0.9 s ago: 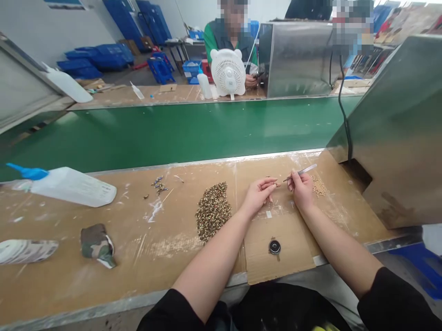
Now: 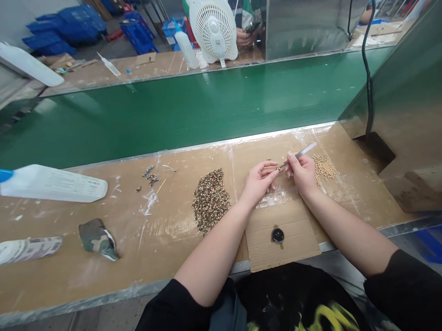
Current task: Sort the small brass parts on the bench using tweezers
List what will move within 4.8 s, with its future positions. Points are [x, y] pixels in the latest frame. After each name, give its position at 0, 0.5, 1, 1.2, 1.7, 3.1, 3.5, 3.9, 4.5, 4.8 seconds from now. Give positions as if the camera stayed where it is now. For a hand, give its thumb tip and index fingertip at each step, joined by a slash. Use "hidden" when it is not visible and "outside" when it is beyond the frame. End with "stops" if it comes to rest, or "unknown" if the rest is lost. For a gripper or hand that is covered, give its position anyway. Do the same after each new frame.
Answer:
metal tweezers: [298, 154] [297, 155] [295, 157] [295, 156] [313, 151] [323, 157] [324, 157] [306, 147] [301, 149] [304, 152]
left hand: [281, 172]/[278, 166] [281, 172]/[276, 166] [281, 171]/[272, 168] [280, 170]/[270, 169] [273, 172]/[271, 168] [282, 178]/[281, 178] [281, 173]/[280, 173] [292, 194]/[281, 199] [294, 194]/[285, 200] [283, 174]/[282, 182]
right hand: [288, 152]/[285, 163] [287, 153]/[285, 164] [284, 154]/[283, 165] [284, 155]/[283, 165] [303, 145]/[296, 156] [313, 156]/[313, 161] [312, 157]/[311, 159] [298, 146]/[299, 153] [293, 148]/[294, 154] [297, 149]/[295, 158]

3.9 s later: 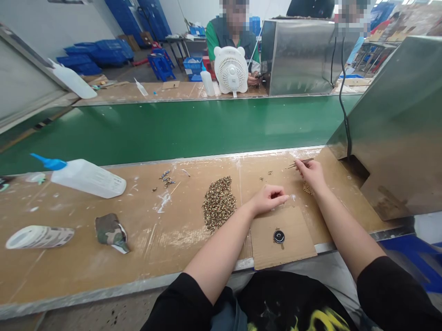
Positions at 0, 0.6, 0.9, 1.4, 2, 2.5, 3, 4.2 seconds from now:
metal tweezers: [301, 163] [297, 164] [300, 166] [294, 174] [293, 174] [291, 172] stops
left hand: [290, 198]/[281, 203] [292, 199]/[284, 205] [283, 182]/[282, 190] [277, 174]/[277, 183] [270, 169]/[267, 181] [269, 170]/[269, 177] [271, 171]/[269, 177] [272, 172]/[269, 181]
right hand: [295, 161]/[296, 168] [291, 163]/[292, 169] [294, 163]/[292, 171] [288, 172]/[285, 178] [286, 175]/[283, 175] [286, 172]/[283, 169] [288, 170]/[282, 170] [282, 176]/[279, 173]

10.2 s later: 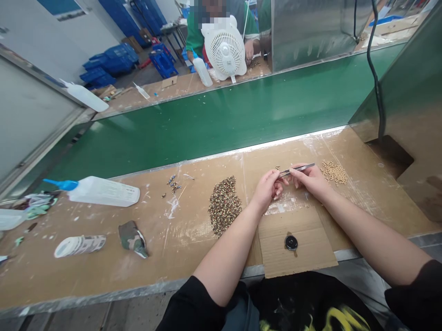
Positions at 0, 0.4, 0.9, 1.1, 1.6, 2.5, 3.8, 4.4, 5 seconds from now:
metal tweezers: [297, 169] [297, 169] [300, 169] [302, 170] [319, 152] [343, 196] [305, 167] [303, 172] [303, 172]
left hand: [281, 170]/[280, 178] [282, 170]/[281, 178] [281, 170]/[279, 178] [283, 171]/[281, 182] [248, 162]/[255, 175] [244, 165]/[253, 167] [273, 168]/[279, 181] [281, 173]/[277, 186] [278, 175]/[276, 183]
right hand: [288, 170]/[287, 174] [288, 170]/[287, 175] [290, 170]/[289, 173] [291, 170]/[292, 176] [315, 148]/[309, 152] [331, 196]/[331, 193] [297, 166]/[295, 170] [295, 173]/[291, 178] [296, 172]/[291, 174]

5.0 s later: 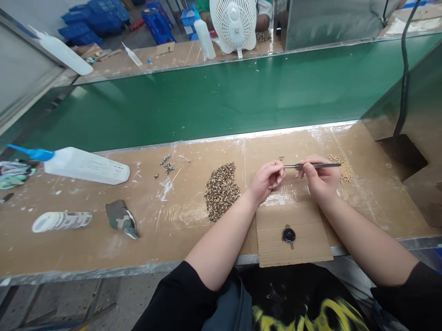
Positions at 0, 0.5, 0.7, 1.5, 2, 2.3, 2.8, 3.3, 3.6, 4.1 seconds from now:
metal tweezers: [312, 165] [312, 168] [311, 168] [311, 167] [309, 165] [308, 165] [304, 167] [303, 166] [307, 165] [291, 170]
left hand: [283, 166]/[280, 174] [284, 165]/[281, 176] [284, 164]/[281, 176] [284, 165]/[281, 176] [284, 166]/[281, 174] [284, 166]/[280, 173] [285, 167]/[281, 175] [286, 167]/[282, 175] [262, 155]/[259, 167] [259, 150]/[264, 157]
right hand: [304, 165]/[298, 166] [304, 167]/[298, 168] [303, 167]/[298, 168] [302, 166]/[297, 170] [301, 162]/[298, 165] [300, 163]/[297, 166] [293, 165]/[291, 168] [294, 163]/[291, 169] [302, 160]/[296, 166] [282, 173]/[286, 178]

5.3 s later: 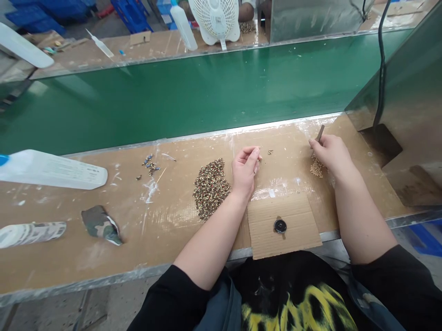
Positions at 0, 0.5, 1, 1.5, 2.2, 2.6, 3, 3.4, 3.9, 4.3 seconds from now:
metal tweezers: [318, 139] [317, 140] [317, 140] [317, 139] [311, 143] [302, 149] [302, 155] [301, 168] [299, 167] [295, 167]
left hand: [258, 148]/[258, 151] [258, 148]/[258, 151] [258, 148]/[257, 152] [261, 149]/[260, 153] [260, 149]/[259, 154] [274, 157]/[273, 165] [280, 163]/[279, 173] [280, 162]/[276, 172] [277, 158]/[272, 170] [278, 157]/[273, 170]
right hand: [309, 141]/[314, 151] [309, 142]/[315, 151] [309, 142]/[314, 152] [309, 143]/[315, 152] [304, 144]/[309, 152] [291, 148]/[288, 159] [289, 155]/[287, 166] [284, 171]/[281, 174] [282, 170]/[280, 172] [278, 172]/[276, 174]

